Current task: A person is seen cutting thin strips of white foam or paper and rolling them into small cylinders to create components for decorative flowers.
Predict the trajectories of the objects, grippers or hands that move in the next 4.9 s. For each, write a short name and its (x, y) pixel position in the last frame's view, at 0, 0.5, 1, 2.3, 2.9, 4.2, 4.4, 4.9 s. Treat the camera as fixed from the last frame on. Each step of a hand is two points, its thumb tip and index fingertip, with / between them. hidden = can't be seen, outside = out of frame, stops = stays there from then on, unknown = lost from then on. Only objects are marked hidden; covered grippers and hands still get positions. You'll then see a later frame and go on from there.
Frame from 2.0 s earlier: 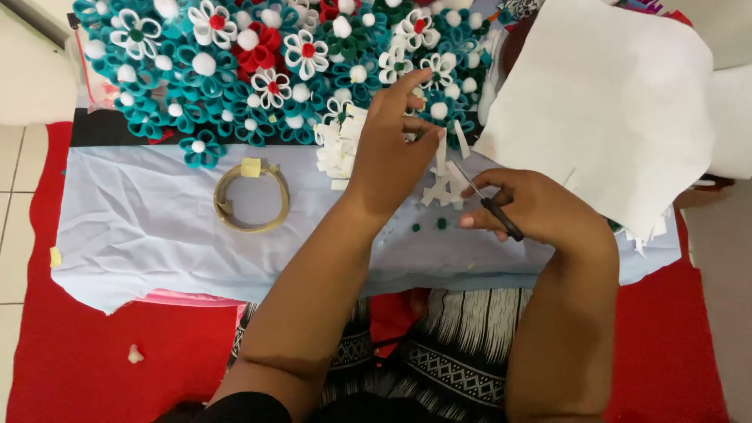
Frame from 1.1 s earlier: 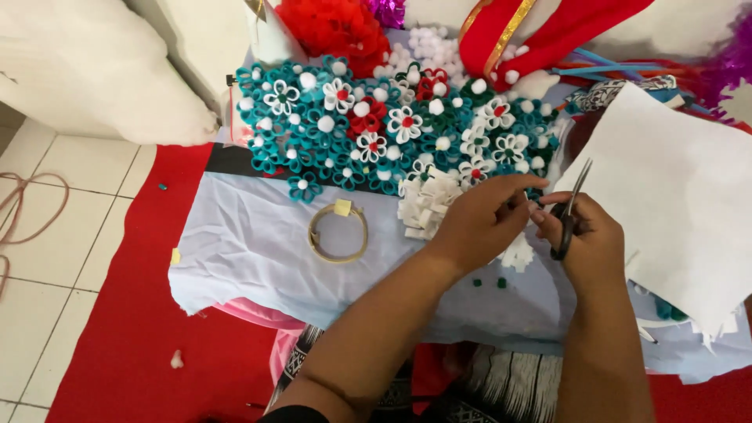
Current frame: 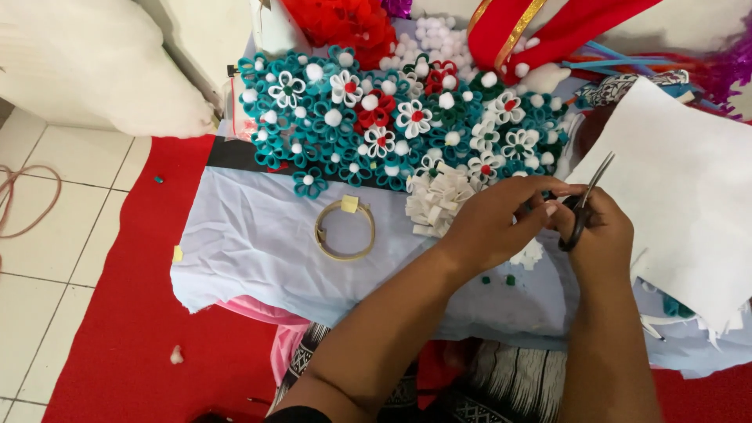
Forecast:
black-handled scissors: (580, 208) (589, 212) (595, 215) (587, 209) (593, 212) (665, 242) stops
thin white strip: (545, 202) (545, 202) (545, 202) (545, 202) (545, 202) (545, 202) (540, 196) (566, 193)
left hand: (552, 207)/(574, 185) (546, 207)/(570, 189) (543, 207)/(564, 191) (572, 224)/(592, 202) (530, 199)/(545, 152) (493, 160)/(506, 139) (514, 173)/(528, 150) (517, 175)/(531, 152)

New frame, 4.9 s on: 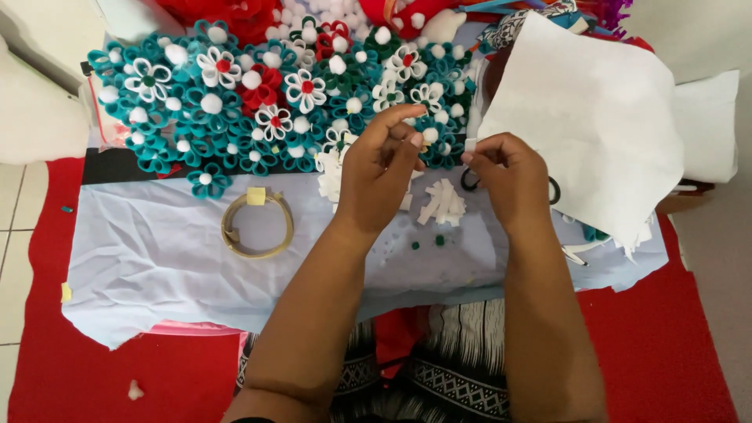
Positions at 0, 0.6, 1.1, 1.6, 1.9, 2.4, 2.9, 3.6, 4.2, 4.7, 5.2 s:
thin white strip: (471, 146) (453, 161) (441, 152) (436, 152) (442, 165) (437, 157) (439, 155) (446, 157) (445, 156) (444, 162) (445, 164)
left hand: (414, 136)/(422, 109) (423, 149)/(415, 102) (431, 152)/(407, 94) (429, 156)/(412, 97) (438, 165)/(434, 100) (432, 154)/(423, 100) (435, 151)/(422, 98) (448, 160)/(438, 108) (447, 154)/(439, 110) (442, 161)/(440, 113) (437, 170)/(415, 96)
right hand: (469, 157)/(472, 155) (461, 157)/(455, 152) (460, 157)/(447, 144) (447, 155)/(446, 132) (450, 157)/(442, 155) (446, 159)/(439, 162) (445, 160)/(438, 162) (457, 160)/(453, 153) (453, 156)/(448, 154) (453, 156)/(447, 157) (464, 149)/(459, 137)

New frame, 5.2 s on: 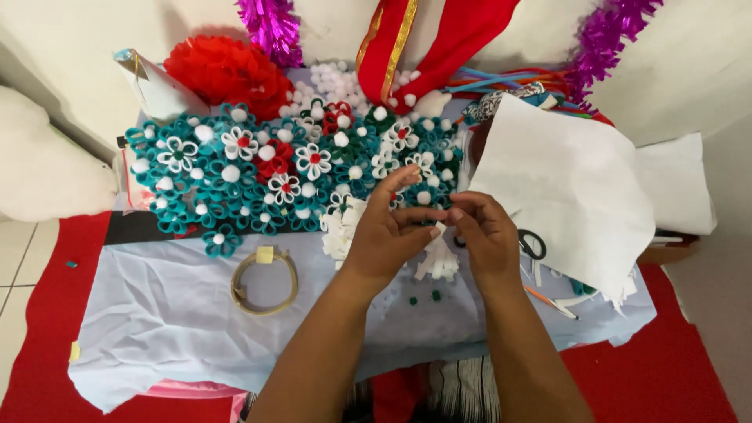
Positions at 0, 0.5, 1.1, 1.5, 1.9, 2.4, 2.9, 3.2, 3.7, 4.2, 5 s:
thin white strip: (441, 226) (455, 255) (455, 255) (443, 231) (441, 234) (444, 232) (441, 225) (439, 228) (425, 217) (420, 213) (426, 216)
left hand: (433, 231)/(412, 168) (455, 260)/(443, 180) (457, 258)/(447, 182) (436, 233)/(425, 178) (440, 235)/(432, 183) (440, 235)/(440, 191) (434, 231)/(431, 183) (433, 226)/(428, 181) (425, 214)/(410, 171) (421, 212)/(401, 167) (428, 213)/(409, 167)
right hand: (457, 211)/(452, 201) (460, 213)/(453, 205) (458, 212)/(456, 212) (455, 224)/(463, 201) (444, 233)/(453, 201) (446, 232)/(449, 206) (456, 225)/(471, 197) (445, 230)/(462, 196) (438, 222)/(457, 194) (442, 218)/(438, 215) (441, 214)/(436, 214)

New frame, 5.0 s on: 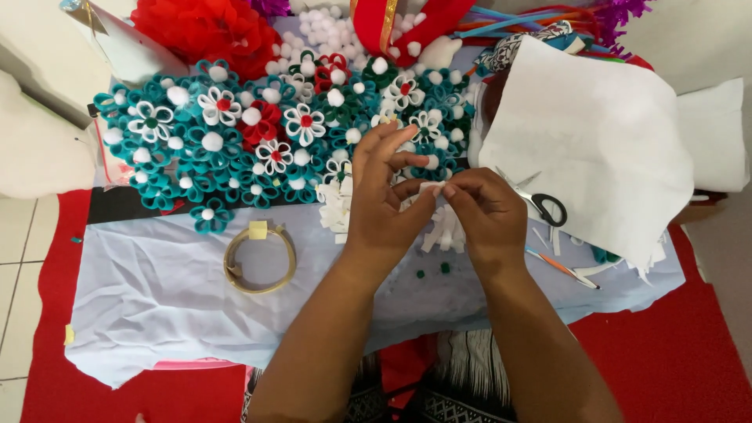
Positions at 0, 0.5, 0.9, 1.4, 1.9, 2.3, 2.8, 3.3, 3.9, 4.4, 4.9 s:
left hand: (435, 184)/(412, 130) (432, 185)/(407, 130) (429, 185)/(406, 131) (437, 188)/(413, 133) (433, 183)/(409, 134) (436, 186)/(411, 136) (439, 188)/(418, 139) (431, 181)/(417, 145) (439, 185)/(423, 147) (443, 186)/(429, 145) (440, 187)/(431, 148)
right hand: (450, 184)/(445, 184) (451, 184)/(447, 177) (463, 183)/(456, 184) (452, 183)/(450, 185) (448, 185)/(446, 183) (454, 187)/(446, 187) (448, 188)/(441, 185) (447, 185)/(446, 179) (450, 184)/(447, 179) (448, 191)/(448, 185) (447, 200)/(456, 186)

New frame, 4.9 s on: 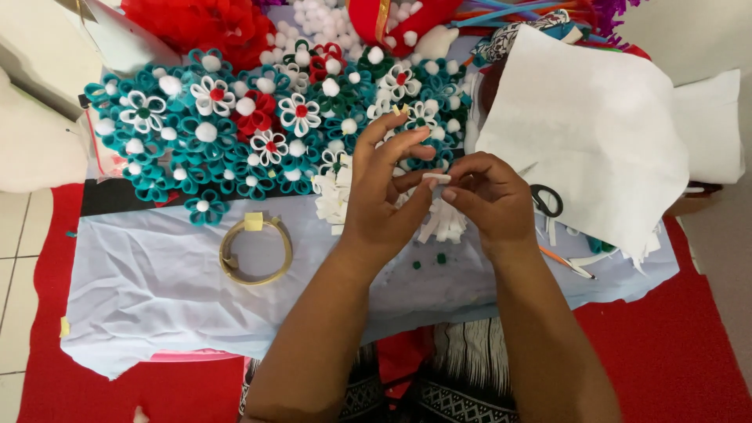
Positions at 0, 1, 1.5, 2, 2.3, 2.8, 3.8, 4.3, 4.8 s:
thin white strip: (436, 177) (437, 172) (432, 181) (377, 183) (369, 176) hidden hidden hidden hidden
thin white strip: hidden hidden hidden hidden hidden (435, 207) (461, 178) (460, 169) (454, 182)
left hand: (434, 175)/(424, 134) (435, 174)/(427, 135) (416, 163)/(401, 133) (318, 152)/(250, 134) (311, 149)/(253, 129) (396, 155)/(405, 133) (448, 184)/(439, 139) (431, 168)/(426, 135) (448, 178)/(423, 133)
right hand: (442, 188)/(451, 175) (453, 171)/(453, 162) (447, 175)/(445, 176) (389, 182)/(389, 176) (378, 174)/(372, 162) (436, 200)/(448, 197) (477, 157)/(488, 152) (463, 168)/(482, 158) (451, 174)/(476, 154)

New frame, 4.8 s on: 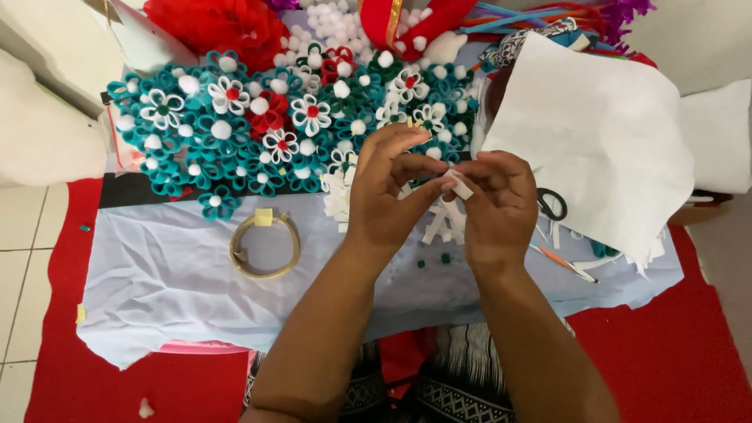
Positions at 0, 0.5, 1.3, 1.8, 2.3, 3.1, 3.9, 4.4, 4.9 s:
thin white strip: (458, 183) (456, 185) (450, 175) (449, 174) (458, 199) (434, 177) stops
left hand: (452, 180)/(429, 135) (451, 183)/(426, 133) (441, 171)/(420, 129) (441, 173)/(423, 133) (456, 195)/(438, 121) (432, 174)/(406, 118) (440, 178)/(410, 122) (438, 171)/(412, 122) (432, 169)/(411, 123)
right hand: (455, 176)/(480, 157) (454, 180)/(485, 159) (467, 178)/(488, 157) (462, 177)/(484, 158) (477, 160)/(470, 152) (455, 182)/(455, 182) (455, 176)/(454, 173) (449, 174)/(450, 171) (439, 180)/(444, 176)

